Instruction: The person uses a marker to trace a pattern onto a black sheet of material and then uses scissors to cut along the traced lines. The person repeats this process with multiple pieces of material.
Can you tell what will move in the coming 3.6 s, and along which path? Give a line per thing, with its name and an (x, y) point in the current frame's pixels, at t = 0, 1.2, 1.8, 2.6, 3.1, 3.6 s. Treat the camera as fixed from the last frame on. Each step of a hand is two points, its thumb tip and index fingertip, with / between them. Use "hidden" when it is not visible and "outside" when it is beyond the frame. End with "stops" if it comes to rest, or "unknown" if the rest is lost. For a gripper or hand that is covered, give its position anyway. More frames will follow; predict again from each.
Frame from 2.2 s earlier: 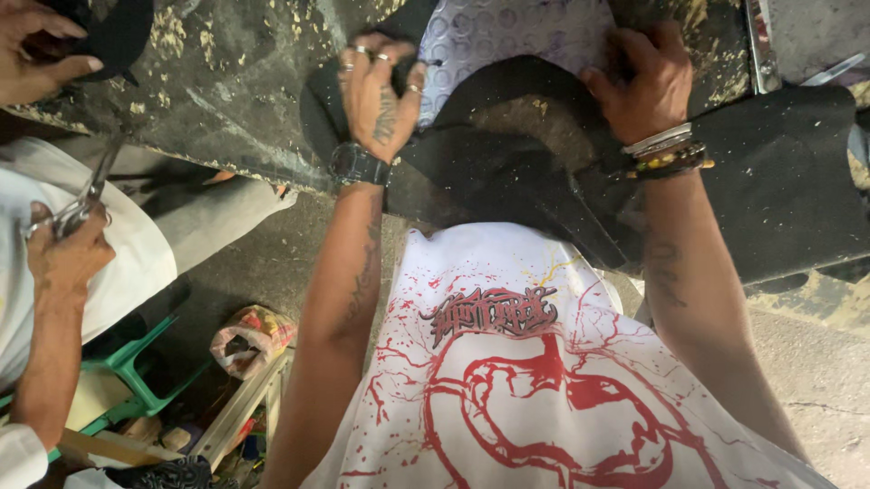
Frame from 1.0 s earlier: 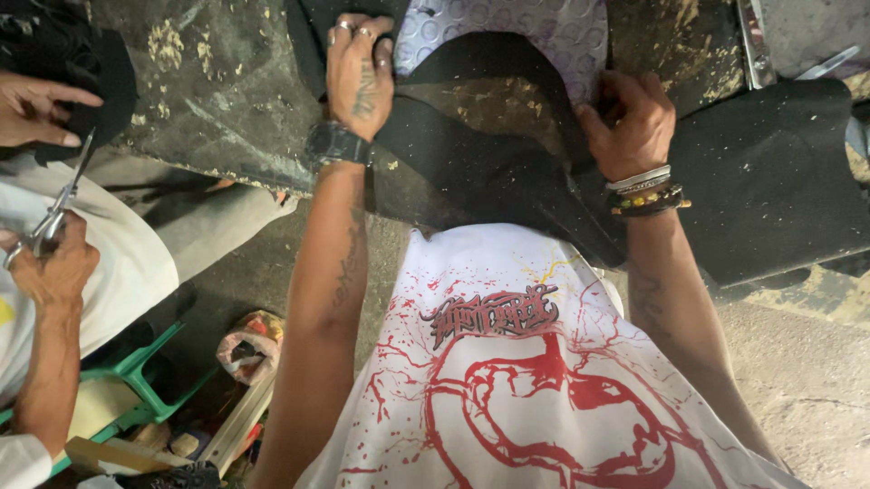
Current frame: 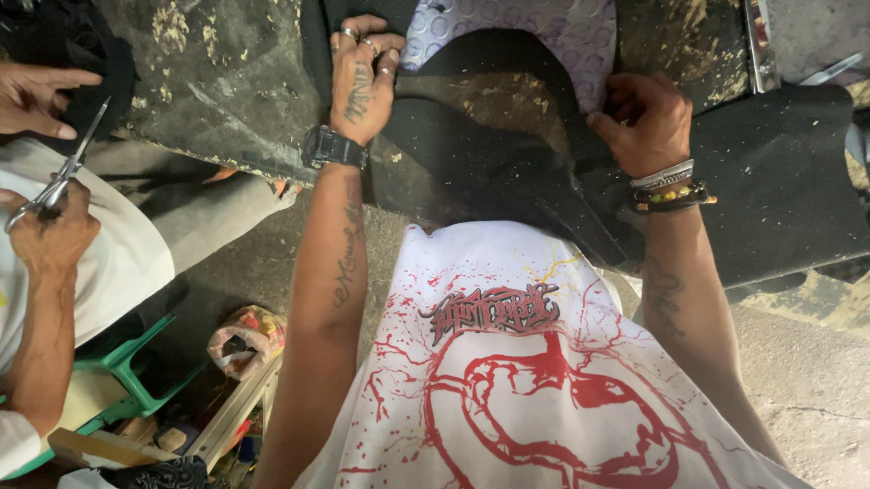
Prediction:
purple crescent pattern template: (517, 14) (514, 16) (553, 25) (537, 26) stops
black sheet of material: (489, 52) (488, 53) (368, 30) stops
left hand: (390, 55)/(401, 45) (420, 73)/(410, 27) (503, 70)/(488, 1) (549, 95)/(519, 15) (556, 94)/(524, 9) (560, 94)/(528, 11)
right hand: (594, 117)/(613, 83) (590, 125)/(601, 104) (739, 103)/(746, 93) (710, 227)/(719, 217) (804, 87)/(812, 92) outside

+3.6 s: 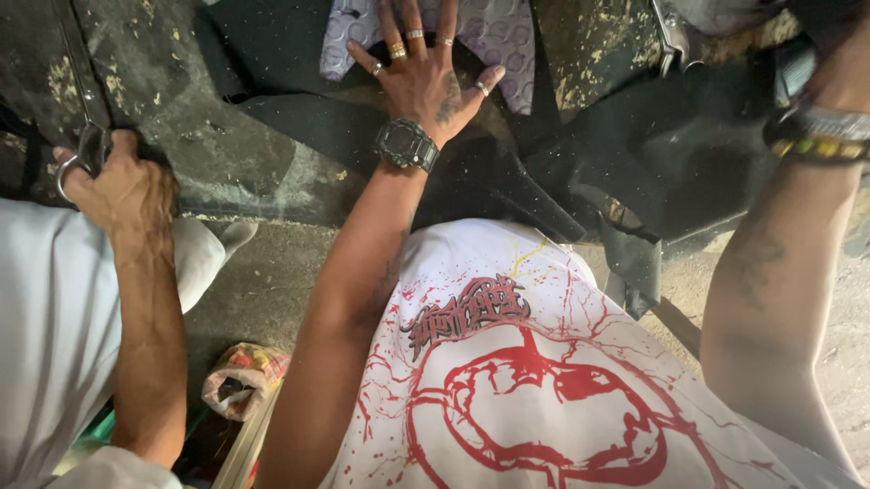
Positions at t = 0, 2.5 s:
right hand: (807, 17)/(807, 17) outside

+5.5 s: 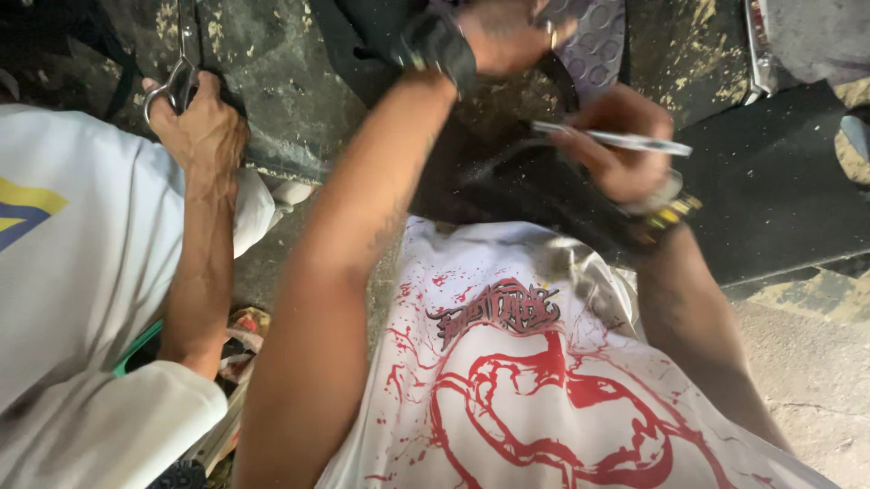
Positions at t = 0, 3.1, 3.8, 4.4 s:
silver-white marker pen: (614, 139) (633, 24) (662, 89) (677, 93)
right hand: (563, 126)/(576, 124) (593, 37)/(590, 39) (607, 102)/(611, 103) (627, 106)/(624, 107)

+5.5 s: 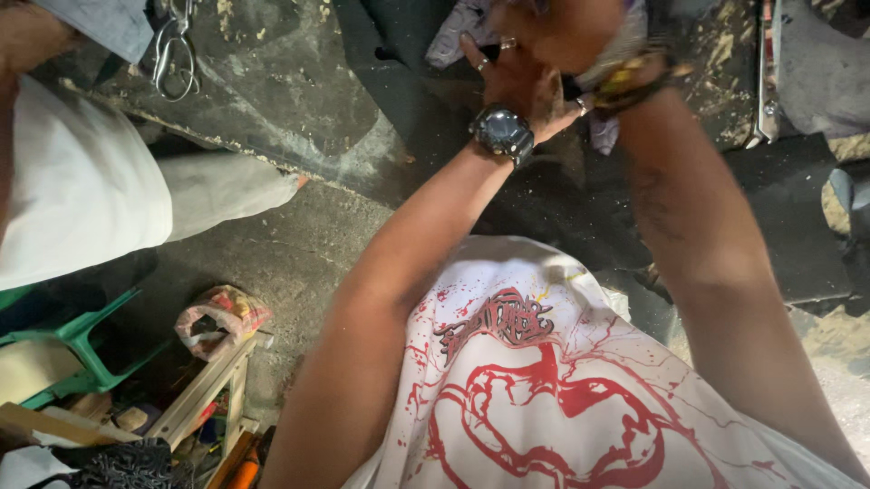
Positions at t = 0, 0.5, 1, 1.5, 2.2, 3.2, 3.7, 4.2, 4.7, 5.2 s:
purple crescent pattern template: (469, 24) (469, 24) (469, 24) (469, 24) (557, 111) (554, 43) outside stops
black sheet of material: (408, 48) (408, 48) (408, 48) (408, 48) (408, 48) (408, 48) (408, 48) (488, 40) (525, 9) (534, 56)
silver-white marker pen: hidden (449, 21) hidden hidden (667, 152) stops
large metal scissors: (765, 82) (765, 82) (765, 82) (765, 82) (765, 82) (765, 82) (765, 82) (801, 148) outside (790, 247)
left hand: (590, 108)/(565, 30) (606, 96)/(587, 32) (598, 103)/(562, 17) (596, 118)/(562, 15) (497, 129)/(467, 53) (482, 83)/(471, 52) (594, 36)/outside (382, 14)/outside (390, 10)/outside outside
right hand: (486, 32)/(490, 17) (433, 50)/(434, 31) unknown

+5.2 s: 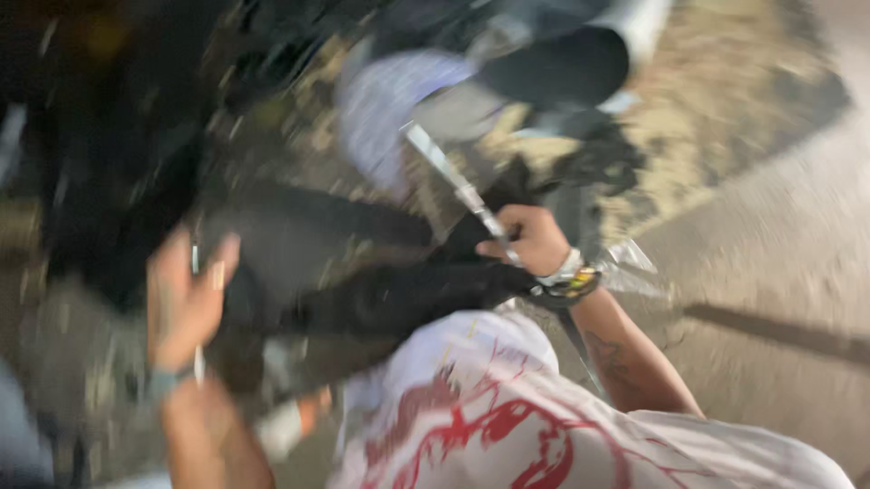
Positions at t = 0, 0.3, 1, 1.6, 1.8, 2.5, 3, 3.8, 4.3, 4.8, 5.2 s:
black sheet of material: (292, 238) (134, 252) outside outside outside outside (49, 314) (162, 272) (322, 208) (268, 196) (338, 277)
large metal scissors: (469, 197) (383, 251) (269, 314) (228, 315) (264, 274) (264, 278) (268, 368) (297, 284) (349, 265) (399, 231) (352, 209)
left hand: (235, 250)/(210, 246) (134, 153)/(105, 132) (108, 228)/(28, 184) (99, 277)/outside (114, 291)/outside (220, 283)/(21, 143) (248, 276)/(97, 148) (285, 287)/(195, 165) (311, 290)/(268, 190) (268, 245)/(224, 223) (315, 282)/(311, 274)
right hand: (484, 249)/(504, 244) (461, 279)/(458, 255) (408, 291)/(362, 254) (398, 274)/(351, 234) (381, 267)/(382, 236) (370, 286)/(386, 260) (396, 319)/(369, 277) (391, 315)/(390, 280) (375, 314)/(395, 289) (416, 276)/(441, 271) (380, 261)/(383, 256)

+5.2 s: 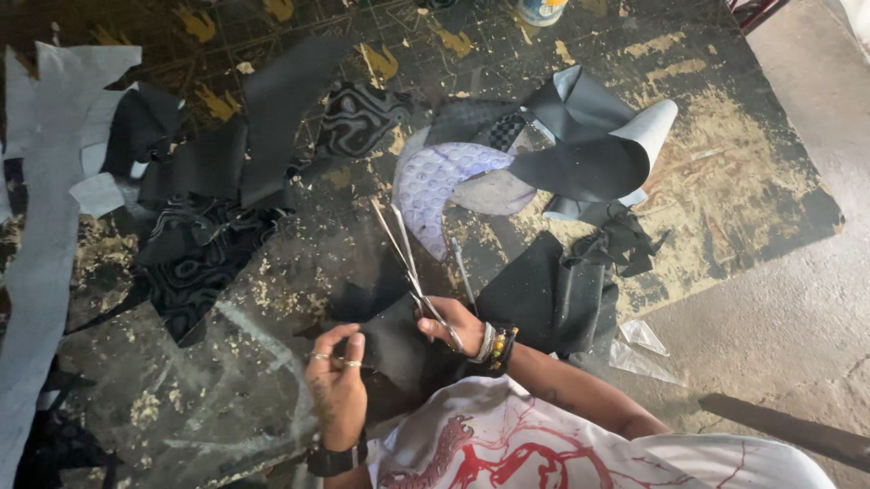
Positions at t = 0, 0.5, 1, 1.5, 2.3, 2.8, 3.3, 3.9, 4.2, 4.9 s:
black sheet of material: (397, 340) (378, 322) (352, 305) (349, 266) (210, 305) (249, 289) (257, 282) (262, 280) (279, 282) (283, 290)
large metal scissors: (415, 283) (422, 263) (425, 260) (432, 325) (341, 320) (377, 319) (405, 307) (412, 299) (413, 305) (411, 311)
left hand: (360, 340)/(357, 331) (331, 348)/(352, 318) (362, 310)/(343, 277) (366, 274)/(313, 254) (258, 298)/(181, 299) (288, 285)/(230, 266) (315, 293)/(257, 262) (324, 292)/(268, 265) (321, 288)/(290, 263) (350, 306)/(292, 278)
right hand: (418, 326)/(418, 321) (381, 303)/(395, 299) (417, 306)/(418, 298) (454, 386)/(435, 361) (354, 382)/(368, 365) (392, 382)/(399, 373) (411, 366)/(427, 346) (416, 355)/(430, 347) (417, 361)/(427, 352) (408, 367)/(422, 362)

